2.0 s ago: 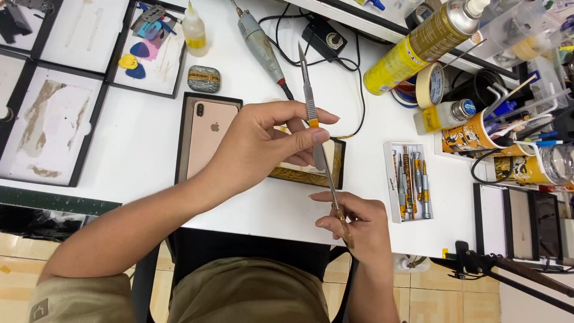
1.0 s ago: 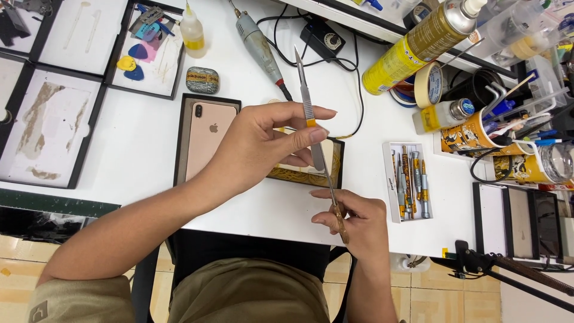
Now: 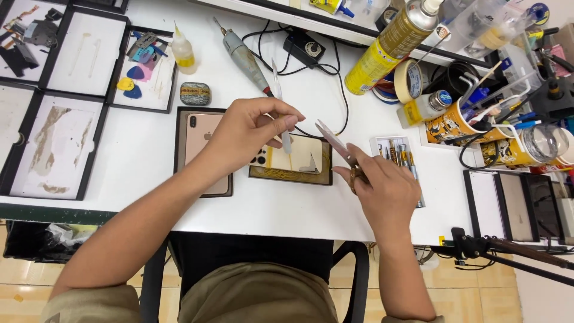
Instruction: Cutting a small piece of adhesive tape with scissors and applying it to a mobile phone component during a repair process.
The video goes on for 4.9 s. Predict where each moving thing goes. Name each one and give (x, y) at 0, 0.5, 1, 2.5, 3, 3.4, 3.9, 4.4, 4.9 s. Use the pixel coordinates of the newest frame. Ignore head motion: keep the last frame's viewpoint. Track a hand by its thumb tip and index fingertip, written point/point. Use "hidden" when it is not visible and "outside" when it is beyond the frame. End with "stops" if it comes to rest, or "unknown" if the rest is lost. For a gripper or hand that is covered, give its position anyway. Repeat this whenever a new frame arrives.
metal scalpel with orange band: (281, 109) (293, 128) (285, 124) (340, 139) (338, 202) (340, 207) (350, 202) (346, 198) (308, 239)
scissors with brass handles: (345, 154) (342, 167) (369, 144) (396, 132) (422, 195) (425, 205) (428, 200) (424, 218) (340, 229)
left hand: (296, 120)/(302, 119) (309, 154)/(309, 146) (303, 140)/(303, 133) outside (318, 219)/(322, 210) (315, 211)/(322, 220) (307, 215)/(322, 214) (311, 205)/(309, 192) (292, 210)/(296, 191)
right hand: (339, 164)/(353, 148) (347, 174)/(354, 155) (344, 155)/(356, 139) (359, 127)/(376, 135) (362, 185)/(392, 192) (366, 193)/(397, 202) (378, 186)/(407, 197) (379, 202)/(395, 213) (323, 256)/(319, 213)

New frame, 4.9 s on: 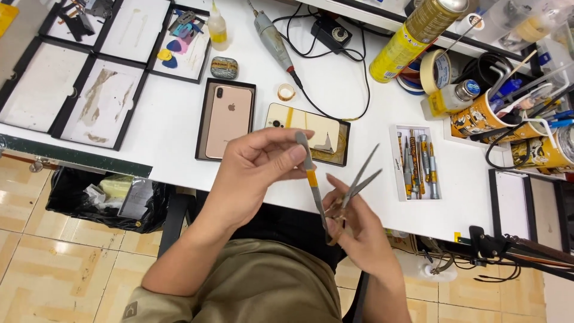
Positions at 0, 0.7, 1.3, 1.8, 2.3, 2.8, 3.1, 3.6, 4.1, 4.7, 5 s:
metal scalpel with orange band: (313, 184) (319, 199) (315, 193) (314, 193) (313, 191) (314, 192) (316, 193) (317, 193) (317, 196) (310, 197) (307, 195)
scissors with brass handles: (348, 196) (324, 219) (324, 219) (324, 218) (325, 216) (326, 215) (326, 214) (328, 213) (329, 203) (335, 195) (339, 195)
left hand: (301, 155)/(306, 139) (310, 168)/(309, 153) (303, 161)/(301, 150) (303, 163)/(300, 152) (302, 162)/(300, 152) (304, 160)/(303, 151) (307, 162)/(306, 152) stops
right hand: (329, 219)/(329, 180) (316, 236)/(312, 206) (314, 229)/(317, 198) (312, 226)/(316, 195) (313, 222)/(318, 194) (314, 219)/(317, 190) (315, 217)/(318, 189) (317, 218)/(319, 189) (323, 219)/(323, 190) (331, 218)/(329, 186) (335, 216)/(332, 184)

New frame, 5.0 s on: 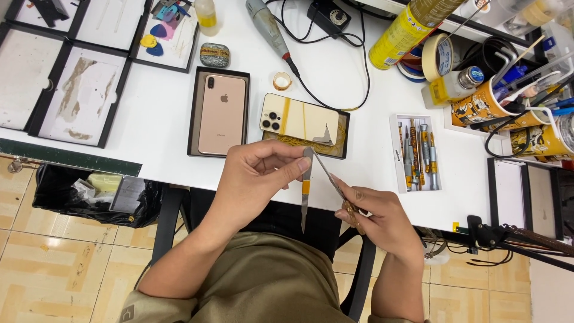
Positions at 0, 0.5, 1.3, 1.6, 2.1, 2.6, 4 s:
metal scalpel with orange band: (306, 191) (303, 170) (314, 121) (319, 121) (328, 125) (328, 125) (313, 121)
scissors with brass handles: (340, 191) (351, 161) (378, 134) (370, 146) (364, 161) (455, 155) (430, 157)
left hand: (307, 164)/(308, 153) (302, 141)/(302, 130) (291, 109)/(282, 103) (336, 134)/(358, 121) (315, 130)/(320, 129) outside (286, 89)/(305, 71)
right hand: (335, 212)/(333, 180) (350, 182)/(354, 151) (380, 147)/(385, 122) (375, 159)/(376, 135) (385, 171)/(372, 149) (451, 177)/(458, 159) (322, 127)/(315, 109)

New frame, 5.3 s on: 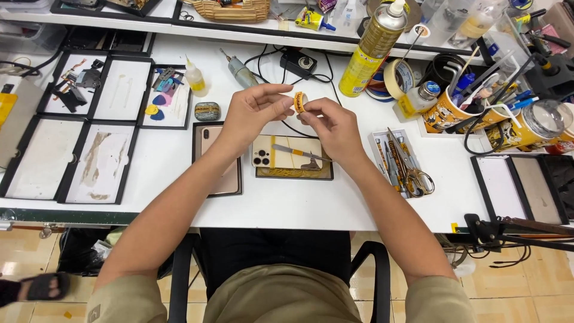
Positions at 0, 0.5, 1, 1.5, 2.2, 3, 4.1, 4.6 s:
scissors with brass handles: (408, 163) (408, 163) (408, 163) (408, 163) (408, 163) (396, 158) (337, 147) (336, 147)
small roll of orange adhesive tape: (300, 102) (291, 114) (288, 114) (289, 115) (290, 111) (280, 121) (283, 136) (283, 136)
left hand: (292, 102)/(291, 89) (286, 103)/(287, 103) (279, 95)/(279, 96) (279, 95)/(280, 94) (286, 92)/(289, 91) (281, 99)/(284, 102) (284, 114)/(289, 116) (285, 116)/(290, 117)
right hand: (304, 114)/(301, 109) (297, 122)/(293, 120) (296, 126)/(296, 125) (294, 127)/(292, 128) (326, 126)/(328, 103) (403, 177)/(391, 156) (348, 163)/(339, 153) (346, 161)/(336, 150)

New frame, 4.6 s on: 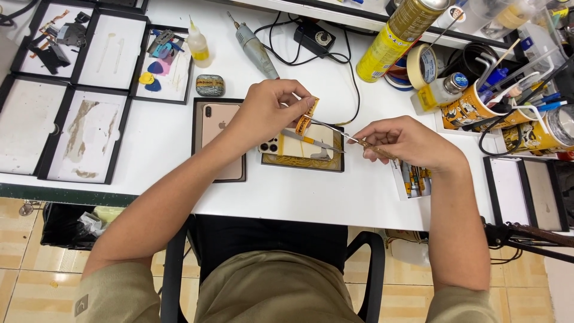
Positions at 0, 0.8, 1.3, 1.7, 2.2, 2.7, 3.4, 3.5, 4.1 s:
scissors with brass handles: (357, 141) (356, 140) (366, 143) (421, 153) (422, 159) stops
small roll of orange adhesive tape: (303, 125) (303, 127) (298, 113) (298, 94) (326, 103) outside hidden hidden hidden
small piece of orange tape: hidden hidden (306, 91) (301, 69) (307, 74) outside outside outside hidden
left hand: (308, 102)/(313, 104) (309, 102)/(313, 104) (305, 89)/(305, 97) (297, 68)/(299, 70) (325, 97)/(313, 78) outside unknown
right hand: (366, 156)/(356, 143) (366, 158)/(357, 145) (381, 158)/(368, 146) (430, 174)/(434, 159) (320, 118)/(327, 95) (325, 124)/(330, 89) (358, 103)/(357, 85) (359, 101)/(358, 94) (315, 141)/(312, 134)

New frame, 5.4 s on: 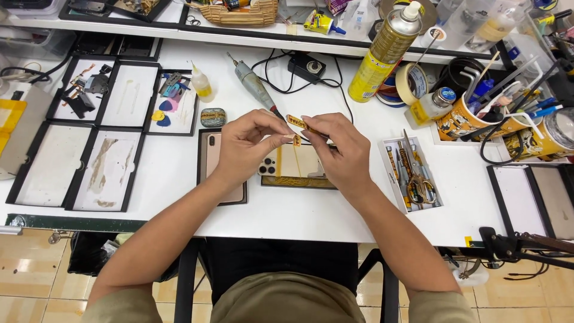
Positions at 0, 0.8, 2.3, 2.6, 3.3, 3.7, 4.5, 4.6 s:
metal scalpel with orange band: (316, 133) (318, 132) (307, 133) (309, 132) (320, 134) (313, 148) (303, 140) hidden
small piece of orange tape: (296, 140) (296, 126) (293, 128) (293, 125) (306, 144) (302, 157) (306, 152) (306, 147)
left hand: (292, 135)/(288, 130) (290, 122)/(293, 113) (291, 126)/(288, 119) (291, 123)/(287, 121) (288, 137)/(300, 122) (297, 149)/(299, 143) (303, 161)/(303, 137) (303, 157)/(301, 134)
right hand: (305, 129)/(303, 120) (300, 129)/(300, 119) (305, 130)/(300, 110) (303, 133)/(302, 128) (312, 141)/(310, 141) (305, 153)/(310, 158) (311, 151)/(313, 166) (311, 148)/(312, 164)

